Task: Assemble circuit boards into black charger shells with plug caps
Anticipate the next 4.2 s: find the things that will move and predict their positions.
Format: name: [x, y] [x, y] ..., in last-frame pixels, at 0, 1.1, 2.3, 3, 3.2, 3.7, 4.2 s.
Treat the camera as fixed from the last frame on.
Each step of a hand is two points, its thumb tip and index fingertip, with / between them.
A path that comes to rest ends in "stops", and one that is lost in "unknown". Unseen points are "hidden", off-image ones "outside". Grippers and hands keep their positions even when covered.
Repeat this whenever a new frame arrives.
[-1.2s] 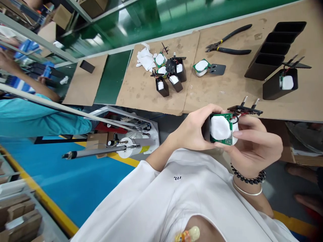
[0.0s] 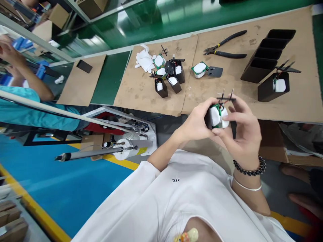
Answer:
black charger shell: [209, 118] [215, 89] [228, 69] outside outside stops
green circuit board with plug cap: [218, 116] [218, 86] [215, 67] outside outside stops
black charger shell: [272, 88] [272, 88] [272, 88] [272, 88] [272, 88] [277, 88] [253, 116]
left hand: [230, 134]/[222, 106] [184, 101]/[182, 96] [186, 100]/[186, 97] [182, 107]/[188, 99] [182, 106]/[189, 100] [190, 101]/[194, 102] [261, 127]/[267, 94]
right hand: [208, 133]/[220, 117] [224, 100]/[221, 97] [245, 83]/[224, 85] outside [232, 2]/outside [258, 101]/[292, 76] [263, 110]/[236, 108]

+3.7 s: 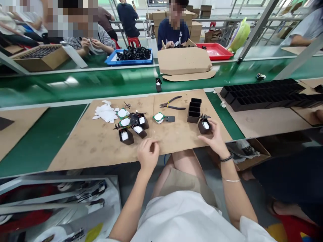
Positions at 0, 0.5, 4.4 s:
black charger shell: [204, 126] [197, 148] [151, 147]
green circuit board with plug cap: [206, 124] hidden [184, 127]
black-handled cutting pliers: [172, 104] [172, 104] [208, 129]
left hand: [155, 143]/[159, 143] [203, 155]/[198, 135] [155, 150]/[151, 141]
right hand: [199, 135]/[207, 119] [201, 142]/[187, 143] [202, 122]/[208, 129]

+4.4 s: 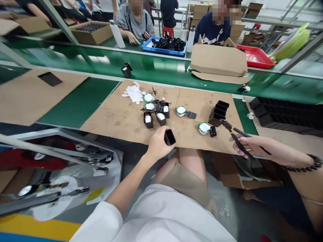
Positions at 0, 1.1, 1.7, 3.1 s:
black charger shell: [170, 137] [174, 130] [175, 131] [191, 160]
green circuit board with plug cap: [244, 89] [230, 85] [231, 101] [215, 163]
black-handled cutting pliers: [238, 136] [237, 126] stops
left hand: [172, 141]/[171, 132] [179, 129]/[174, 124] [179, 129]/[174, 123] [199, 170]/[196, 152]
right hand: [234, 127]/[237, 137] [228, 80]/[231, 79] [228, 104]/[227, 102] [216, 172]/[228, 162]

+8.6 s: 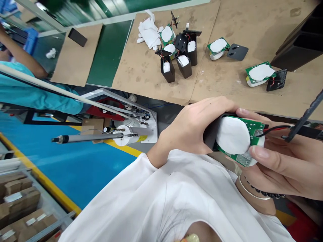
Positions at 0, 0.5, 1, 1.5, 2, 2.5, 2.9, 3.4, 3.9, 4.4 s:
black charger shell: [212, 133] [211, 133] [212, 125] [224, 80] [221, 78] [229, 73] [232, 76] [244, 70] [261, 35] outside
green circuit board with plug cap: hidden hidden hidden [227, 78] [224, 74] [240, 70] [224, 59] [253, 16] outside outside
left hand: [236, 144]/[241, 119] [242, 143]/[239, 111] [233, 132]/[239, 111] [231, 85]/[226, 69] [185, 91]/[184, 84] [188, 90]/[188, 83] [188, 90]/[189, 83] [188, 90]/[189, 83] [188, 89]/[189, 83] [186, 93]/[189, 83]

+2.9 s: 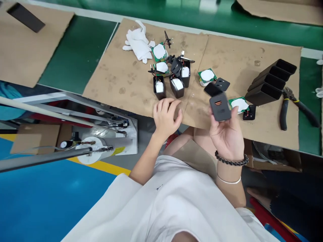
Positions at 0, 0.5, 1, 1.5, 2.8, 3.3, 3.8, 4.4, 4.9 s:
black charger shell: [220, 107] [237, 112] [253, 77] [263, 2] outside stops
green circuit board with plug cap: [240, 105] [240, 105] [240, 105] [240, 105] [240, 105] [240, 107] [238, 107] [253, 115] [239, 105]
green circuit board with plug cap: [214, 91] [234, 57] [252, 27] outside outside stops
black charger shell: [263, 94] [263, 94] [263, 94] [263, 94] [227, 125] [214, 122] [211, 117] [213, 112] [212, 114]
left hand: [179, 110]/[180, 103] [179, 110]/[180, 103] [179, 109]/[180, 103] [177, 113]/[180, 104] [241, 141]/[236, 120] [220, 131]/[219, 123] [209, 122]/[215, 114] [208, 115]/[225, 108] [218, 124]/[217, 98]
right hand: [231, 107]/[219, 102] [253, 116]/[241, 108] [263, 71]/[258, 71] [248, 24]/outside [255, 142]/[258, 144] [233, 113]/[246, 103] [231, 111]/[242, 103] [255, 122]/[252, 101] [209, 86]/[210, 73]

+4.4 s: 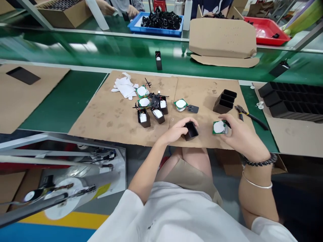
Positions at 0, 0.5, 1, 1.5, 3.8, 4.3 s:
green circuit board with plug cap: [220, 128] [208, 122] stops
black charger shell: [190, 130] [191, 132] [194, 133] [196, 134] [199, 154] [199, 154]
green circuit board with plug cap: [181, 104] [181, 104] [182, 107] [182, 101] hidden [221, 169]
left hand: [185, 133]/[197, 126] [195, 140]/[189, 119] [193, 139]/[191, 119] [194, 140]/[190, 120] [204, 167]/[226, 145] [199, 166]/[226, 145]
right hand: [222, 133]/[216, 118] [183, 110]/[182, 101] [182, 101]/[178, 93] [179, 103]/[178, 102] unknown

